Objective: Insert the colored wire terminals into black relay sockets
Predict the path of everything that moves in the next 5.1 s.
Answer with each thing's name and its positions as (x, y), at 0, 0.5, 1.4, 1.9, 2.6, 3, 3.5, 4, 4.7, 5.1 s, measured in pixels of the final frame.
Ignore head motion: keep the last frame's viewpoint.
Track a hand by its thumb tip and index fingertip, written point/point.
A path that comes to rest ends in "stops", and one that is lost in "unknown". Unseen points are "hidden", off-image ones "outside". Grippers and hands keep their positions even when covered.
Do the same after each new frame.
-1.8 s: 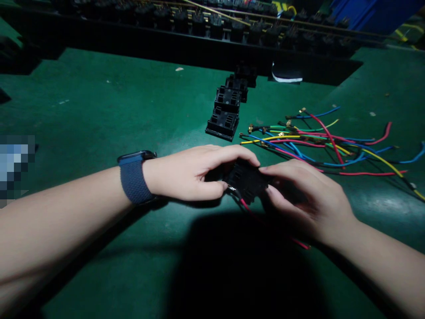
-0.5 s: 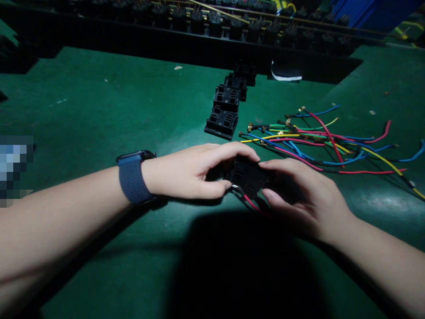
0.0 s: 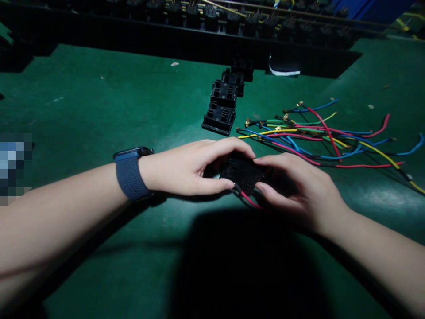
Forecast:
black relay socket: (243, 175) (240, 175) (235, 163) (233, 163) (236, 167) (237, 170) stops
short red wire with terminal: (250, 200) (258, 196) (246, 174) (244, 174) (243, 172) (242, 175) (243, 176) (252, 178) (257, 179) (257, 179)
left hand: (233, 189)/(254, 160) (235, 182)/(239, 164) (234, 171)/(220, 158) (238, 175)/(215, 160) (231, 170)/(236, 156) (228, 173)/(241, 159) (231, 173)/(241, 159) (228, 168)/(233, 167) (230, 177)/(232, 175) (231, 176)/(233, 175)
right hand: (258, 185)/(252, 166) (256, 184)/(248, 168) (264, 190)/(244, 178) (265, 188)/(244, 176) (265, 188)/(244, 175) (263, 191)/(244, 177) (264, 189)/(243, 179) (264, 183)/(255, 183) (270, 176)/(260, 175) (271, 175)/(261, 176)

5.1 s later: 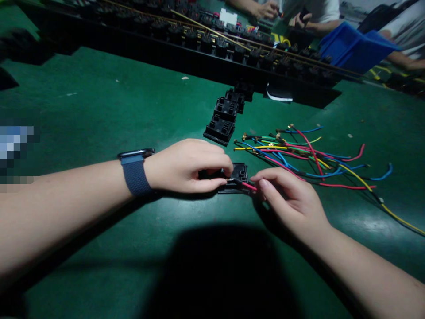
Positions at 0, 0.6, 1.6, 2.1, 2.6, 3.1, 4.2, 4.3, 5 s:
black relay socket: (233, 178) (233, 177) (239, 173) (239, 174) (237, 174) (232, 177) (223, 173) stops
short red wire with terminal: (250, 187) (249, 185) (243, 180) (245, 184) (255, 189) (255, 195) (245, 198) stops
long blue wire with terminal: (280, 165) (280, 165) (280, 165) (280, 165) (280, 165) (260, 164) (254, 168) (252, 166) (247, 164)
left hand: (227, 181)/(228, 181) (227, 181)/(228, 180) (225, 180)/(230, 178) (228, 182)/(233, 179) (226, 180)/(230, 180) (227, 182)/(223, 181) (225, 155)/(226, 155) (221, 145)/(219, 147) (212, 120)/(209, 126)
right hand: (263, 184)/(253, 184) (260, 187)/(252, 188) (254, 193)/(240, 188) (253, 191)/(240, 187) (274, 172)/(266, 165) (269, 171)/(264, 167) (267, 182)/(255, 174) (265, 181)/(255, 174) (266, 188)/(259, 178)

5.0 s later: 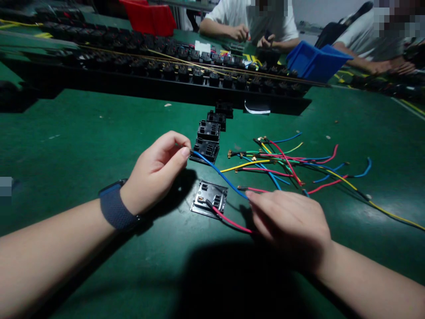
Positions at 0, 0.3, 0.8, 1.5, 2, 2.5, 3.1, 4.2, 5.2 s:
long blue wire with terminal: (232, 187) (226, 195) (225, 194) (227, 192) (223, 207) (224, 210) (232, 208) (213, 192) (208, 200)
left hand: (192, 151)/(190, 155) (190, 152)/(191, 156) (191, 155)/(190, 160) (188, 157)/(189, 161) (191, 156)/(191, 161) (192, 160)/(193, 167) (196, 162)/(197, 169) (180, 138)/(183, 143) unknown
right hand: (254, 207)/(246, 198) (249, 213)/(240, 207) (246, 211)/(239, 206) (246, 207)/(241, 200) (254, 235)/(236, 222) (253, 248)/(240, 230) (272, 232)/(252, 233) (248, 234)/(253, 249) (233, 243)/(230, 227)

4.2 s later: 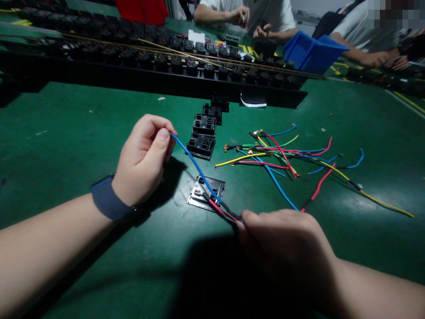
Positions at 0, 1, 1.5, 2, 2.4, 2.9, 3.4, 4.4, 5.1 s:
black relay socket: (207, 193) (207, 193) (207, 193) (207, 193) (214, 191) (211, 194) (216, 200) (218, 203) (219, 205)
long blue wire with terminal: (209, 184) (204, 193) (195, 186) (211, 191) (231, 199) (242, 190) (239, 202) (238, 210) (240, 211)
right hand: (244, 225)/(249, 239) (230, 234)/(227, 219) (235, 218)/(229, 213) (246, 195)/(241, 190) (236, 205)/(233, 201) (247, 192)/(239, 198) (239, 201)/(242, 215) (236, 217)/(245, 221) (233, 214)/(251, 222)

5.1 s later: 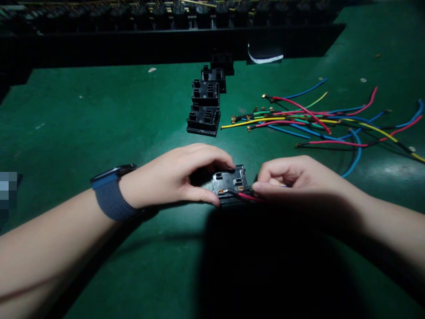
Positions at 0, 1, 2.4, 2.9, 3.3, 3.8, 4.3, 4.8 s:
long blue wire with terminal: (255, 189) (280, 185) (279, 187) (277, 187) (277, 187) (277, 187) (278, 187) (280, 188)
left hand: (220, 207)/(232, 169) (224, 200)/(239, 190) (222, 199)/(242, 190) (222, 198)/(244, 191) (222, 198)/(244, 189) (224, 203)/(242, 175) (192, 163)/(188, 159) (186, 159)/(176, 161)

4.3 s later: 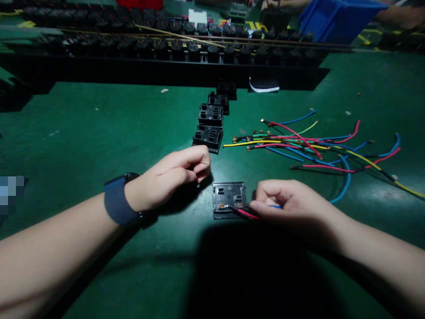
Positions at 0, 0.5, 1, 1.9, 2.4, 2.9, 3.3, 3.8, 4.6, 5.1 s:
black relay socket: (229, 199) (229, 199) (229, 199) (229, 199) (222, 202) (221, 201) (221, 203) stops
long blue wire with terminal: (274, 206) (272, 208) (249, 205) (266, 212) stops
yellow-green wire: (251, 143) (251, 143) (251, 143) (251, 143) (251, 143) (251, 143) (251, 143) (247, 169) (237, 175) (239, 176)
left hand: (196, 178)/(194, 175) (191, 174)/(182, 176) (193, 171)/(188, 168) (213, 185)/(212, 182) (222, 206)/(222, 187) (220, 204)/(223, 188) (222, 203)/(223, 188) (221, 198)/(222, 187) (219, 175)/(220, 174) (217, 172)/(216, 170)
right hand: (246, 208)/(267, 214) (247, 209)/(262, 221) (252, 199)/(246, 211) (286, 176)/(273, 170) (283, 174)/(269, 159) (269, 178)/(260, 171) (269, 166)/(267, 143) (264, 170)/(259, 162) (260, 175)/(250, 170) (262, 173)/(252, 169)

